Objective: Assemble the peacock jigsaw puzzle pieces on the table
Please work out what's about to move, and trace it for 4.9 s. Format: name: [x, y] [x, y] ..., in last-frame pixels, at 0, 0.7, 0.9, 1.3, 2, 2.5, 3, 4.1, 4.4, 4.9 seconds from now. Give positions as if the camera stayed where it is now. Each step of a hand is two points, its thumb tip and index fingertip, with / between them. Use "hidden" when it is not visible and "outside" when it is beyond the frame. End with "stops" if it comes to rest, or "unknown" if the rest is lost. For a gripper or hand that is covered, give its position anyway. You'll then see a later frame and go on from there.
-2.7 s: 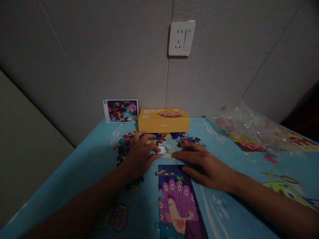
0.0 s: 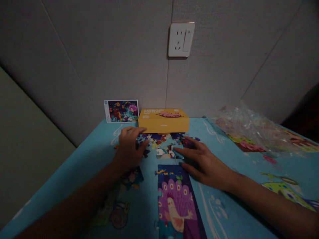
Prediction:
dark blue puzzle piece with red patch: hidden [126, 141] [120, 130] [124, 137] [114, 139] [125, 142] hidden hidden hidden hidden
left hand: [145, 142]/[144, 132] [135, 148]/[132, 142] [123, 129]/[121, 132] [127, 138]/[123, 134] [116, 139]/[111, 139] [129, 144]/[126, 139] [150, 150]/[153, 138] [145, 146]/[148, 141] [149, 146]/[146, 145] [144, 140]/[147, 132]
right hand: [184, 165]/[174, 149] [183, 168]/[177, 151] [184, 168]/[178, 153] [183, 168]/[177, 153] [184, 167]/[177, 153] [184, 166]/[177, 153] [181, 145]/[179, 134] [178, 165]/[171, 154] [178, 165]/[171, 154] [179, 164]/[173, 157]

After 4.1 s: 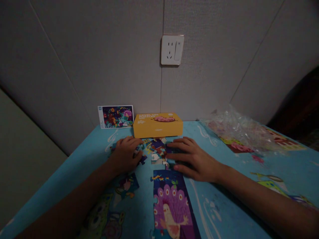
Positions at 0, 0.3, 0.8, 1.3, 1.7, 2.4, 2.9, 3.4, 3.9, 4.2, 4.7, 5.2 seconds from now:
assembled peacock puzzle section: [172, 206] [172, 206] [172, 206] [172, 206] [175, 209] [172, 208] [170, 208] [167, 192] [165, 189] stops
teal puzzle piece with yellow leaves: hidden [144, 143] [139, 144] [174, 174] [180, 187] [187, 188] [187, 211] [175, 180] [179, 236] outside outside outside
left hand: [141, 152]/[143, 146] [144, 151]/[142, 150] [139, 145]/[142, 138] [170, 207]/[177, 170] outside/[177, 171] outside/[177, 183] outside/[179, 189] [156, 222]/[171, 171] [156, 218]/[168, 168] [156, 218]/[169, 169] [156, 219]/[174, 222] [155, 218]/[173, 235]
right hand: [173, 169]/[166, 158] [173, 169]/[166, 158] [174, 168]/[168, 161] [175, 180]/[182, 181] [182, 182]/[196, 184] [191, 206]/[183, 190] outside/[192, 228] [180, 191]/[176, 182] outside outside outside outside

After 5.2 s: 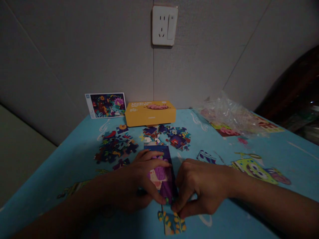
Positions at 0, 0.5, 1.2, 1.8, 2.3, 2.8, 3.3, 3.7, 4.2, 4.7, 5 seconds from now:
assembled peacock puzzle section: [158, 171] [158, 172] [156, 163] stops
teal puzzle piece with yellow leaves: [172, 220] [172, 218] [170, 199] [169, 191] [169, 149] [172, 146] [171, 146] [171, 146] [170, 146] [172, 146] [169, 145]
dark blue puzzle piece with red patch: [110, 135] [110, 135] [110, 135] [110, 135] [110, 135] [111, 133] [112, 130] [119, 138] [92, 122] [107, 135] [108, 133]
left hand: [148, 195]/[164, 207] [148, 197]/[167, 193] [150, 182]/[163, 159] [150, 182]/[163, 161] [152, 180]/[162, 163] [137, 145]/[139, 137] [122, 132]/[118, 123] [127, 142]/[128, 131] [104, 123]/[102, 115] [107, 132]/[104, 131] [112, 142]/[101, 146]
right hand: [179, 225]/[175, 218] [180, 224]/[177, 213] [179, 210]/[170, 181] [175, 197]/[175, 189] [173, 153]/[173, 154] [176, 150]/[180, 155] stops

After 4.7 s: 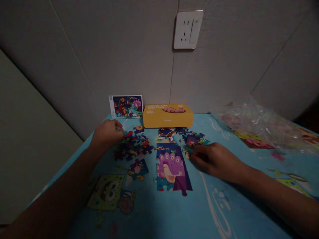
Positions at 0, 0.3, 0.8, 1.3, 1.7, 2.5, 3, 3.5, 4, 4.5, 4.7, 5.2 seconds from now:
purple and blue puzzle piece with green plant: hidden [123, 139] [118, 128] [175, 168] [179, 183] [186, 206] [187, 208] [187, 210] [186, 211] [187, 211] [187, 211] [184, 204]
left hand: [124, 131]/[122, 131] [129, 141]/[119, 144] [120, 131]/[120, 127] [172, 162]/[165, 157] [174, 176]/[168, 177] [171, 200]/[177, 201] [173, 198]/[177, 201] [174, 199]/[179, 202] [174, 199]/[179, 203] [171, 191]/[179, 188] [169, 189]/[178, 181] [167, 184]/[175, 171]
right hand: [192, 157]/[196, 162] [191, 157]/[196, 161] [192, 157]/[195, 161] [184, 170]/[186, 174] [186, 179]/[196, 186] [186, 195]/[191, 186] [191, 204]/[188, 195] [192, 207]/[197, 202] [192, 208]/[191, 202] [196, 187]/[193, 194] [194, 172]/[192, 177] [190, 158]/[186, 152]

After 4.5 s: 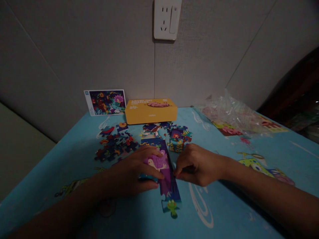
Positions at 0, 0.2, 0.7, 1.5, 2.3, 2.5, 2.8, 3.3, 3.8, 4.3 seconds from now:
teal puzzle piece with yellow leaves: [175, 145] [175, 145] [171, 145] [169, 142] [170, 143] [169, 143] [169, 141] [170, 140] [171, 147] [172, 146]
purple and blue puzzle piece with green plant: [171, 200] [171, 200] [169, 195] [169, 194] [171, 201] stops
left hand: [156, 185]/[164, 180] [154, 183]/[163, 173] [153, 178]/[160, 165] [145, 179]/[156, 153] [148, 184]/[157, 153] [149, 171]/[154, 146] [112, 126]/[115, 129] [129, 129]/[119, 141] [134, 136]/[132, 146] [151, 207]/[165, 174]
right hand: [180, 177]/[177, 184] [178, 164]/[177, 168] [174, 150]/[171, 145] [173, 147]/[173, 146] [174, 148]/[175, 148] [174, 148]/[175, 148] [174, 144]/[173, 146] [175, 143]/[175, 146] [177, 149]/[175, 152] [176, 152]/[176, 154]

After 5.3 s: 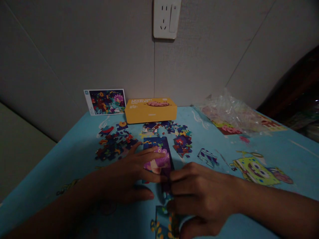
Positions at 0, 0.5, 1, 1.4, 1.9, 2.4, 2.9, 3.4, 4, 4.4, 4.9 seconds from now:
teal puzzle piece with yellow leaves: [165, 223] [165, 226] [171, 229] [174, 229] stops
right hand: outside/[177, 216] outside/[154, 214] outside/[161, 223] outside/[162, 221] outside/[163, 219] outside/[163, 214] [186, 238]/[191, 233] outside/[190, 235] outside/[183, 237] outside/[179, 235] outside/[178, 229]

